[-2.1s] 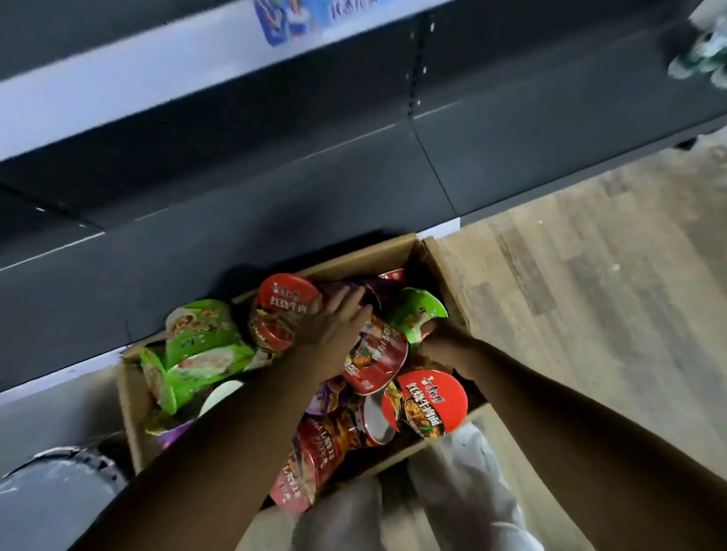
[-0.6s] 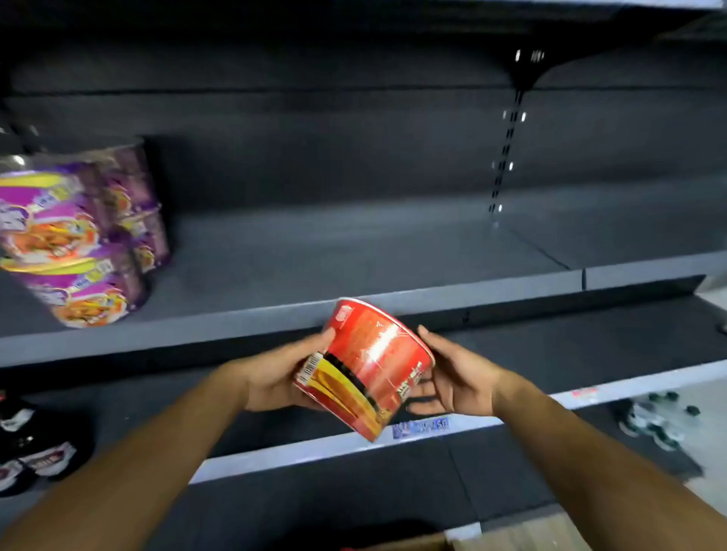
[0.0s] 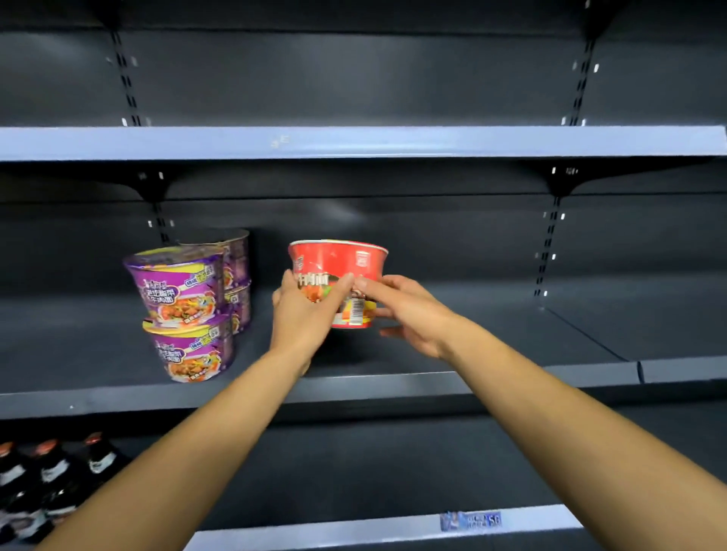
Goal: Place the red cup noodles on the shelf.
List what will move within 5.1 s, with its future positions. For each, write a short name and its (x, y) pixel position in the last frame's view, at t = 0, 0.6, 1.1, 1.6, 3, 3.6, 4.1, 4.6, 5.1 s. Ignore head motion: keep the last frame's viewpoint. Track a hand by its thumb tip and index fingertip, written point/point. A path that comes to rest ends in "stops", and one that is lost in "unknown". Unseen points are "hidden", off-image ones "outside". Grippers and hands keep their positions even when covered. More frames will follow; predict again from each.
red cup noodles: (337, 283) (327, 311) (301, 323) (289, 310) (285, 296) stops
left hand: (349, 269)/(323, 271) (295, 323)/(288, 297) (293, 347)/(268, 314) (288, 347)/(257, 315) (388, 374)/(378, 387) outside outside outside outside
right hand: (353, 282)/(354, 285) (317, 307)/(336, 299) (286, 329)/(309, 307) (279, 323)/(303, 299) (393, 379)/(392, 389) outside outside outside outside

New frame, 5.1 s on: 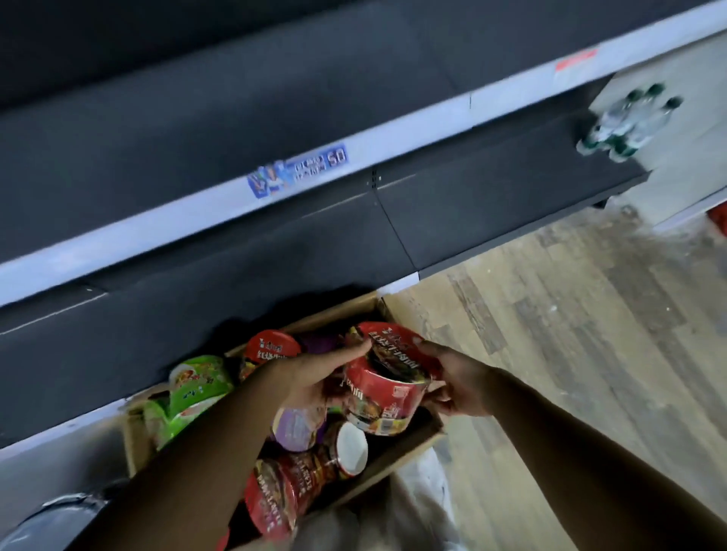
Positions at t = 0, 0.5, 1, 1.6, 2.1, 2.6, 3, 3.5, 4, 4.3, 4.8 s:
red cup noodles: (384, 378) (286, 245) hidden hidden hidden hidden hidden hidden hidden hidden hidden
right hand: (413, 339)/(411, 366) (389, 125)/(415, 199) unknown

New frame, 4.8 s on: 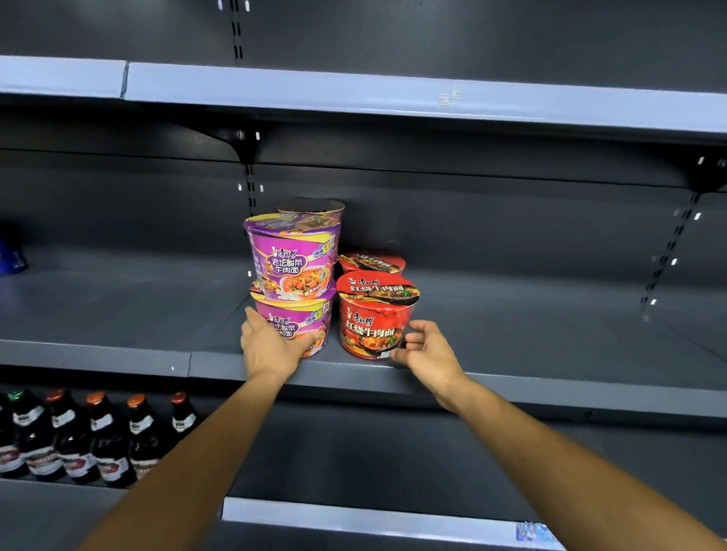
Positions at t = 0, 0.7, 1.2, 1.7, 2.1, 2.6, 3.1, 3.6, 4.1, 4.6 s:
red cup noodles: hidden outside outside outside outside outside (487, 524) (482, 348) (443, 301) (402, 237)
left hand: (318, 332)/(254, 311) (430, 479)/(421, 468) unknown
right hand: (389, 352)/(407, 323) (436, 434)/(437, 437) outside outside outside outside (470, 445)/(503, 483) (537, 300)/(472, 335) (437, 302)/(429, 287) (397, 239)/(417, 222)

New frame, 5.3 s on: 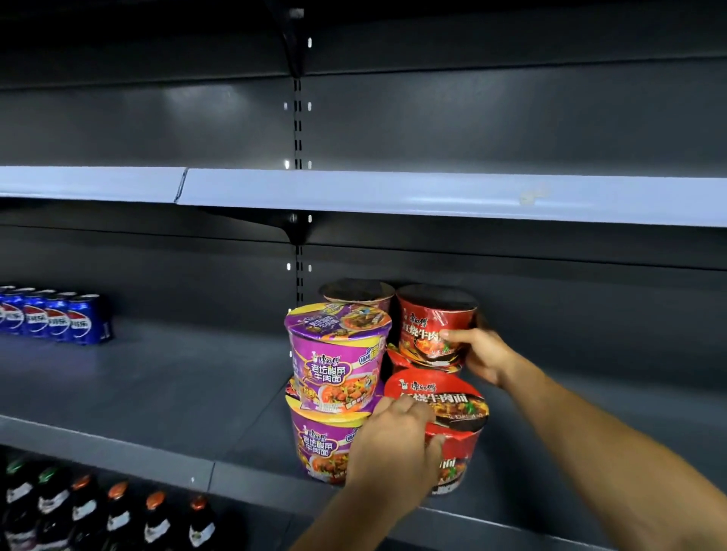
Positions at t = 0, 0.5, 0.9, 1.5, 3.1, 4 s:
red cup noodles: (435, 326) (435, 325) (434, 326) (430, 310) stops
left hand: (446, 420)/(435, 392) (446, 427)/(435, 394) (444, 428)/(434, 395) (555, 493)/(579, 504) outside outside
right hand: (435, 339)/(436, 323) (440, 339)/(435, 322) (456, 346)/(450, 325) (609, 490)/(568, 478) outside outside

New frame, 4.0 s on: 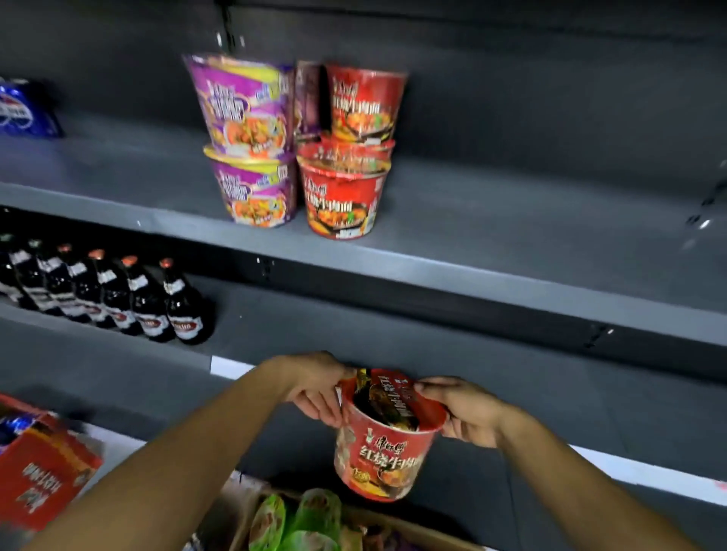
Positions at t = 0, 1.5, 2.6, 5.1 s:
red cup noodles: (386, 434) (321, 30) (329, 92) hidden
left hand: (355, 367)/(348, 408) (296, 26)/(306, 41) (306, 123)/(314, 99) (302, 544)/(288, 525)
right hand: (413, 391)/(403, 390) (348, 82)/(383, 65) (345, 132)/(373, 96) (315, 518)/(343, 496)

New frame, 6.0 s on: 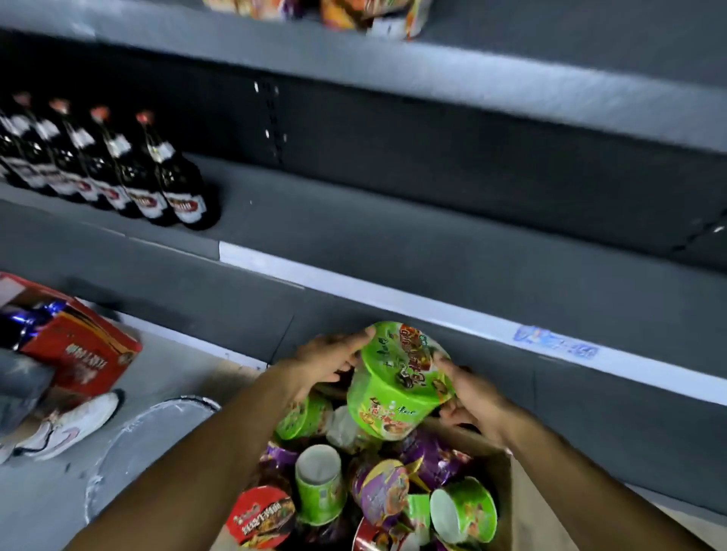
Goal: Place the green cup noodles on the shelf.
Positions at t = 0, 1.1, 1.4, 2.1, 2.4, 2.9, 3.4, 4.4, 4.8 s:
green cup noodles: (399, 381) outside outside outside outside outside outside outside outside
left hand: (371, 328)/(372, 341) outside outside outside outside outside outside outside outside
right hand: (431, 355)/(426, 382) outside outside outside outside outside outside outside outside

